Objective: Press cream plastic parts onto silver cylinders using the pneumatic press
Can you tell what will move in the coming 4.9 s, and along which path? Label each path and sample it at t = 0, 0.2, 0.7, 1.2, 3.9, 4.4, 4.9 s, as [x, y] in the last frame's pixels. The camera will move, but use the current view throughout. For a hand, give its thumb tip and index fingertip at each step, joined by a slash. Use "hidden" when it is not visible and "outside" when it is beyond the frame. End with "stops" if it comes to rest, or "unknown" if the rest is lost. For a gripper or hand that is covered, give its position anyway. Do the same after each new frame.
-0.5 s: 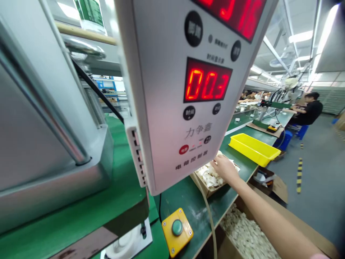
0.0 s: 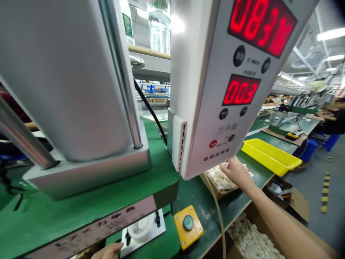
cream plastic part: hidden [204, 177] [142, 231] [138, 235] [139, 231] hidden hidden
right hand: [221, 165]/[219, 158] [205, 180]/[203, 172] [139, 236]/[138, 224] [147, 219]/[146, 221] [136, 233]/[140, 208] [174, 205]/[170, 200] [214, 167]/[211, 165]

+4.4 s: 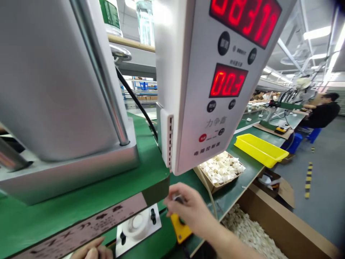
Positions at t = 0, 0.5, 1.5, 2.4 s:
right hand: [170, 202]/[166, 197] [209, 163]/[207, 161] [141, 211]/[137, 213] [149, 211]/[141, 212]

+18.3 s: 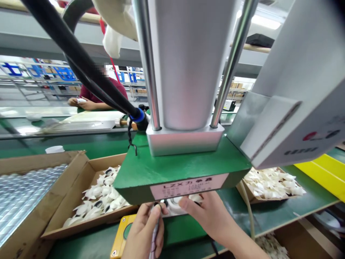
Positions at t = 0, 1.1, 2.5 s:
right hand: [182, 200]/[183, 199] [147, 212]/[140, 214] [245, 172]/[248, 170]

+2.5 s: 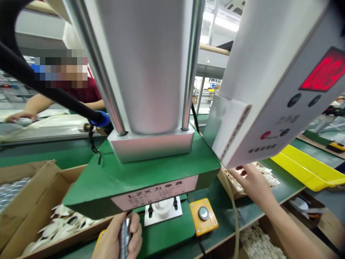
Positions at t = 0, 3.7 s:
right hand: [228, 171]/[231, 168] [234, 165]/[233, 167]

